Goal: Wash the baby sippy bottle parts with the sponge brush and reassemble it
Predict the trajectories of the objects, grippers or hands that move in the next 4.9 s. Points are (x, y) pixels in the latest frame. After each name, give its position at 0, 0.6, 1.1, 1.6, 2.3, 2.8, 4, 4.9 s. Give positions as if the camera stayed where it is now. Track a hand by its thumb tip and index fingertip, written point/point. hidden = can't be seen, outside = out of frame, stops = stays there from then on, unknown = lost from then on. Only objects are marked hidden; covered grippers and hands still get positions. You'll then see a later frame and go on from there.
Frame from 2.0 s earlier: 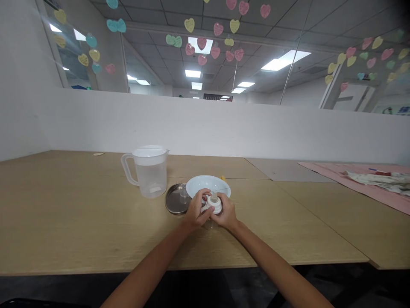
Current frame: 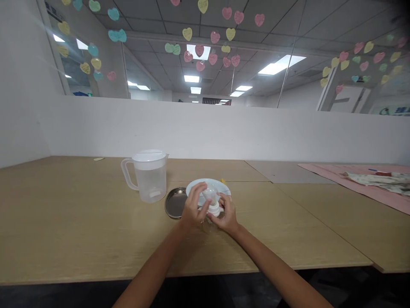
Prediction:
clear dome bottle cap: (208, 194) (213, 201) (214, 203) (214, 203) (214, 203) (215, 200) (230, 200) hidden
left hand: (205, 198)/(203, 185) (213, 207)/(215, 192) (213, 207)/(215, 193) (213, 206)/(214, 193) (213, 206)/(213, 193) (219, 213)/(212, 190) (221, 217)/(217, 193) (221, 216)/(219, 194)
right hand: (208, 213)/(217, 194) (212, 211)/(222, 192) (212, 210)/(218, 194) (211, 210)/(217, 194) (211, 209)/(217, 194) (216, 210)/(219, 193) (223, 207)/(231, 192) (224, 199)/(218, 197)

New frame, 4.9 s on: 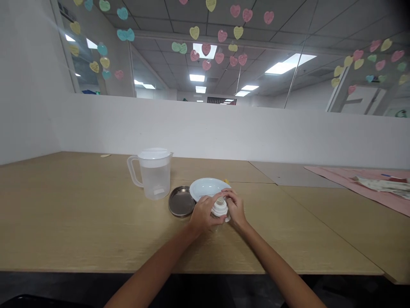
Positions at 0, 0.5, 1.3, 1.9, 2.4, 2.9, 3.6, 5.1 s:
white collar with nipple and straw: (220, 206) (219, 205) (218, 206) (219, 205) (221, 195) (219, 202) (249, 181) (230, 187)
left hand: (224, 217)/(222, 194) (223, 217)/(218, 190) (222, 220)/(214, 191) (223, 220)/(214, 198) (222, 220)/(214, 196) (223, 219)/(214, 195) (222, 219)/(213, 195) (214, 202)/(211, 190)
right hand: (227, 199)/(222, 198) (227, 197)/(222, 201) (225, 203)/(219, 200) (230, 202)/(225, 191) (224, 198)/(220, 193) (222, 210)/(216, 195) (250, 185)/(246, 178) (229, 192)/(231, 182)

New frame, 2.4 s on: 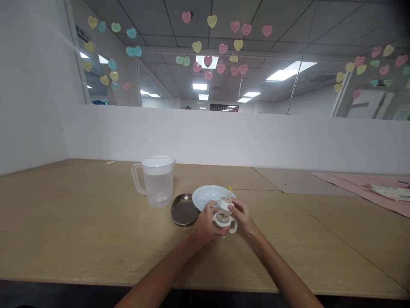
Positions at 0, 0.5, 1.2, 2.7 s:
white collar with nipple and straw: (225, 204) (223, 211) (254, 189) (234, 195)
left hand: (227, 230)/(218, 204) (228, 229)/(218, 203) (226, 229)/(217, 203) (218, 211)/(215, 198)
right hand: (228, 207)/(224, 201) (227, 219)/(220, 203) (255, 193)/(250, 186) (233, 201)/(236, 189)

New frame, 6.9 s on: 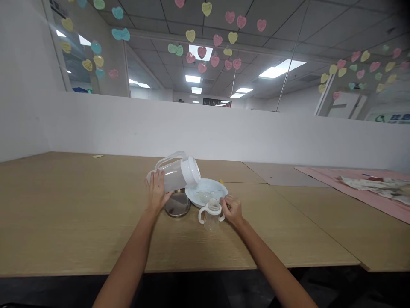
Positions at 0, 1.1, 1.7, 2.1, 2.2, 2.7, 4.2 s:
translucent pitcher with white lid: (176, 175) (175, 175) (173, 166) (189, 179) (189, 180) (189, 182) (191, 184)
left hand: (174, 189)/(163, 171) (175, 188)/(163, 171) (177, 187)/(153, 170) (180, 195)/(166, 173) (179, 196)/(166, 174) (179, 194)/(166, 174) (180, 195)/(169, 176)

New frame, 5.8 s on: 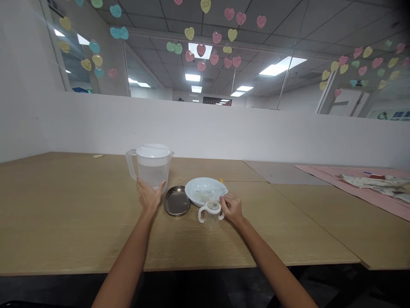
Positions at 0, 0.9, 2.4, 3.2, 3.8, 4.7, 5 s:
clear dome bottle cap: hidden hidden (202, 197) (195, 185) (194, 178) (196, 183) (197, 185)
yellow sponge brush with green handle: (222, 181) (222, 181) hidden (230, 184) (242, 170) (210, 181) (210, 181)
left hand: (164, 182)/(138, 176) (162, 181)/(136, 174) (207, 198)/(202, 200) (202, 190)/(196, 179) (195, 179)/(194, 179) unknown
right hand: (222, 198)/(225, 209) (232, 190)/(232, 201) (231, 198)/(230, 192) (236, 192)/(236, 189) (245, 187)/(243, 184) (224, 194)/(226, 202) (224, 194)/(226, 201)

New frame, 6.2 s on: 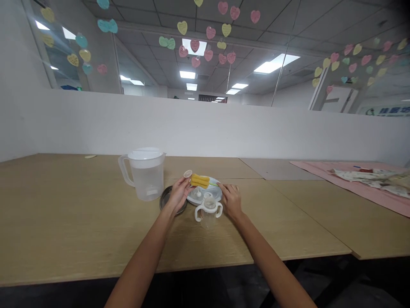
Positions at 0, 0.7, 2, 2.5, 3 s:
clear dome bottle cap: (188, 178) (181, 177) (180, 176) (172, 180) hidden
left hand: (190, 178)/(191, 175) (181, 176)/(181, 174) (180, 174)/(181, 173) (172, 180)/(171, 179) (173, 191)/(176, 192)
right hand: (224, 191)/(217, 184) (224, 191)/(217, 185) (223, 192)/(217, 190) (229, 189)/(225, 187) (228, 191)/(226, 191)

